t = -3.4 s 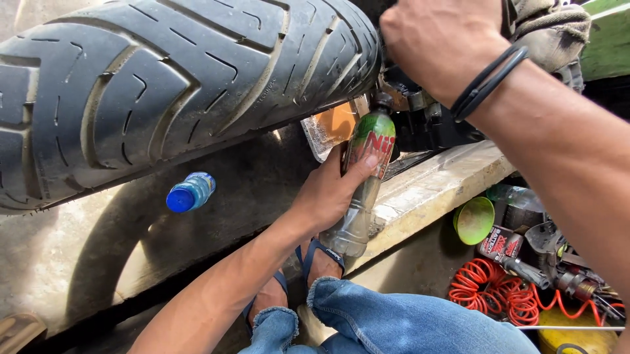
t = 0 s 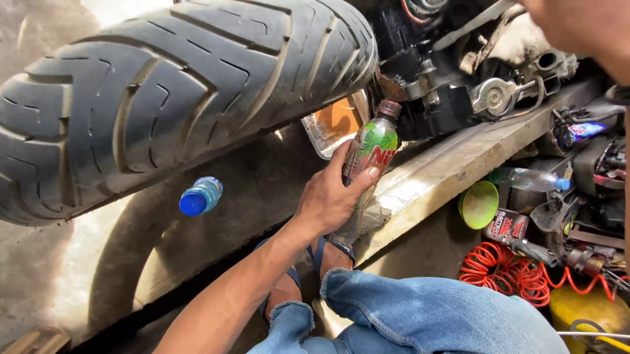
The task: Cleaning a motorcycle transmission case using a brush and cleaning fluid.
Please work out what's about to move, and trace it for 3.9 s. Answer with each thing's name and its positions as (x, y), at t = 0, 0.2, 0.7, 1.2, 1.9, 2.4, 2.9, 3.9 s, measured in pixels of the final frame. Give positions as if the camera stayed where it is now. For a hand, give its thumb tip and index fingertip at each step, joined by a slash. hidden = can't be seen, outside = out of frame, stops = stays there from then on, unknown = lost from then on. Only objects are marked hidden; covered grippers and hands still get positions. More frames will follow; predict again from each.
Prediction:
clear plastic bottle with green label: (363, 174) (364, 173) (358, 177) (349, 170) (345, 162) (334, 171) (335, 178) (348, 180)
white toothbrush: (477, 22) (435, 54) (433, 60) (428, 54) (420, 85) (403, 95) (388, 103) (468, 171)
left hand: (374, 169)/(355, 138) (376, 170)/(357, 137) (370, 169)/(354, 143) (360, 164)/(337, 141) (356, 168)/(339, 144) (343, 177)/(324, 148) (342, 182)/(327, 152) (358, 175)/(345, 158)
right hand: (546, 3)/outside (444, 40)/(481, 40) (433, 48)/(467, 54) (435, 34)/(469, 39) (423, 67)/(466, 85) (401, 72)/(418, 93) (416, 87)/(425, 111) (492, 198)/(493, 187)

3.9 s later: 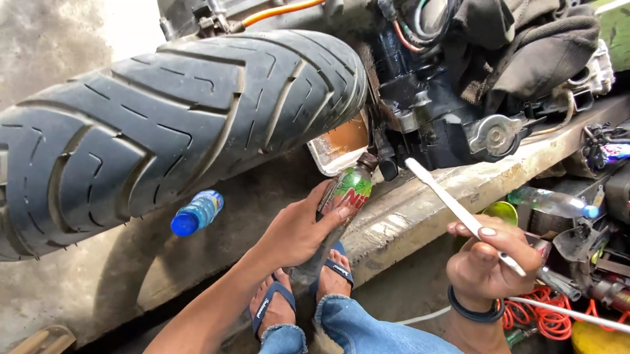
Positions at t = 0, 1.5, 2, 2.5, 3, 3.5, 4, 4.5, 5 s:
clear plastic bottle with green label: (337, 211) (327, 213) (325, 215) (325, 220) (323, 222) (327, 222) stops
white toothbrush: (463, 215) (404, 168) (389, 160) (379, 156) (385, 159) (403, 168) (408, 174) (403, 166) (393, 153)
left hand: (345, 209)/(338, 185) (336, 218)/(324, 184) (333, 220)/(322, 187) (334, 226)/(322, 191) (331, 230)/(321, 194) (331, 225)/(320, 191) stops
right hand: (486, 250)/(490, 235) (408, 182)/(408, 180) (390, 178)/(395, 173) (370, 169)/(379, 169) (384, 173)/(391, 176) (414, 181)/(415, 180) (422, 188)/(415, 199) (407, 191)/(407, 192) (397, 177)/(398, 181)

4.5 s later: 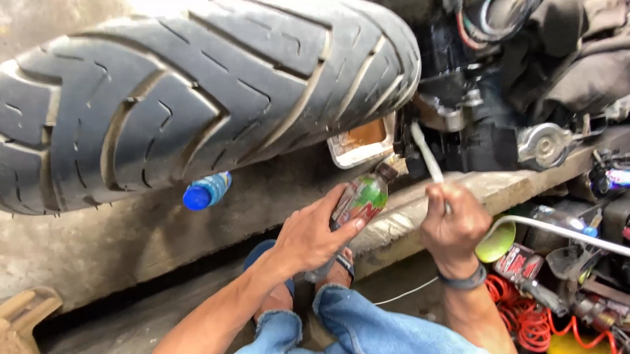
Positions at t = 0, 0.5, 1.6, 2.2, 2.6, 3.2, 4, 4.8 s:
white toothbrush: (431, 165) (424, 151) (406, 170) (393, 177) (397, 171) (400, 162) (398, 152) (398, 163)
left hand: (362, 222)/(346, 185) (360, 219)/(344, 183) (353, 216)/(338, 186) (353, 215)/(340, 186) (356, 215)/(342, 184) (353, 215)/(340, 184) (371, 201)/(365, 202) (358, 207)/(342, 188)
right hand: (434, 192)/(432, 193) (426, 176)/(425, 180) (412, 203)/(418, 185) (395, 202)/(393, 196) (396, 196)/(385, 191) (402, 186)/(393, 174) (398, 187)/(393, 183) (399, 190)/(394, 181)

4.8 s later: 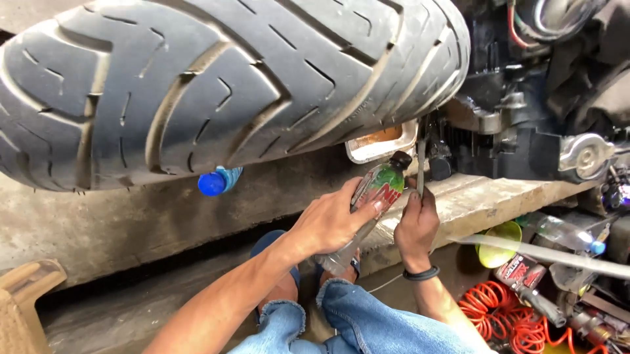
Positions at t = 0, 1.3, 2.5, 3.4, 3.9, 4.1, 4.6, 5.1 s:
clear plastic bottle with green label: (367, 209) (367, 210) (348, 274) hidden hidden hidden (393, 248) (406, 275)
white toothbrush: (420, 162) (425, 155) (475, 200) outside outside outside (503, 259) (473, 206)
left hand: (383, 204)/(363, 183) (381, 204)/(365, 178) (365, 313)/(352, 239) unknown
right hand: (419, 190)/(413, 180) (421, 185)/(413, 178) (475, 221)/(470, 206) outside outside outside (515, 299)/(499, 284) (487, 226)/(482, 220)

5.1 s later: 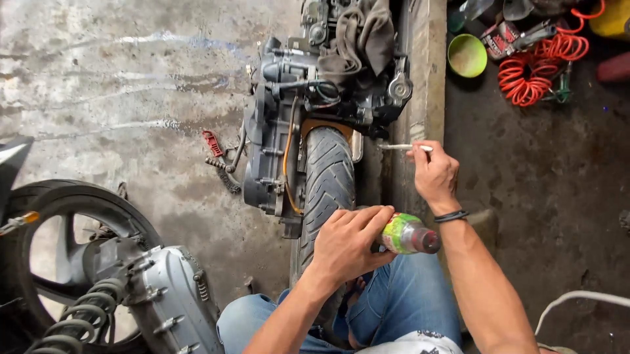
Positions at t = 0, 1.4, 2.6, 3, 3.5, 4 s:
clear plastic bottle with green label: (397, 233) (394, 247) (395, 244) stops
white toothbrush: (406, 148) (398, 150) (368, 145) (376, 146) (375, 143) (371, 146)
left hand: (396, 247)/(395, 209) (386, 246)/(389, 225) (388, 244)/(391, 222) stops
right hand: (417, 146)/(415, 145) (412, 157)/(410, 154) (378, 155)/(376, 150) (388, 156)/(385, 149) (386, 154)/(385, 149) (379, 153)/(376, 148)

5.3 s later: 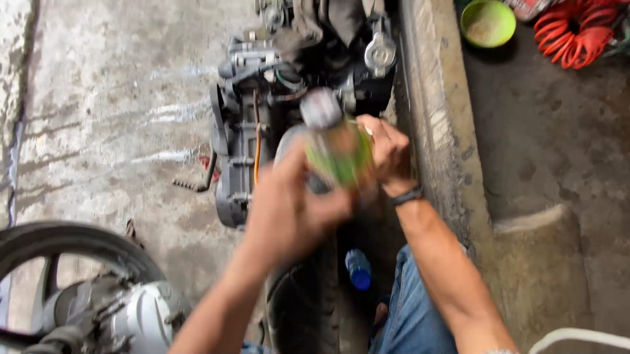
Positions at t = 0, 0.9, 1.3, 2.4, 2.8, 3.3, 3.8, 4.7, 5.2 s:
clear plastic bottle with green label: (340, 152) (304, 85) (293, 92) (308, 104) (310, 101) (308, 101) (311, 105) stops
white toothbrush: (367, 129) (359, 118) (345, 115) (347, 123) (348, 121) (349, 118) (347, 118) (364, 121) (377, 120)
left hand: (357, 190)/(351, 160) (317, 119)/(267, 64) (308, 124)/(269, 78) (317, 138)/(289, 88) (316, 136)/(290, 85) (316, 135)/(290, 85) (316, 140)/(294, 88) stops
right hand: (362, 135)/(359, 122) (365, 120)/(365, 113) (350, 115)/(349, 111) (352, 123)/(348, 119) (351, 126)/(348, 120) (352, 121)/(350, 115) (355, 119)/(355, 118) (376, 123)/(377, 119) (397, 119)/(395, 115)

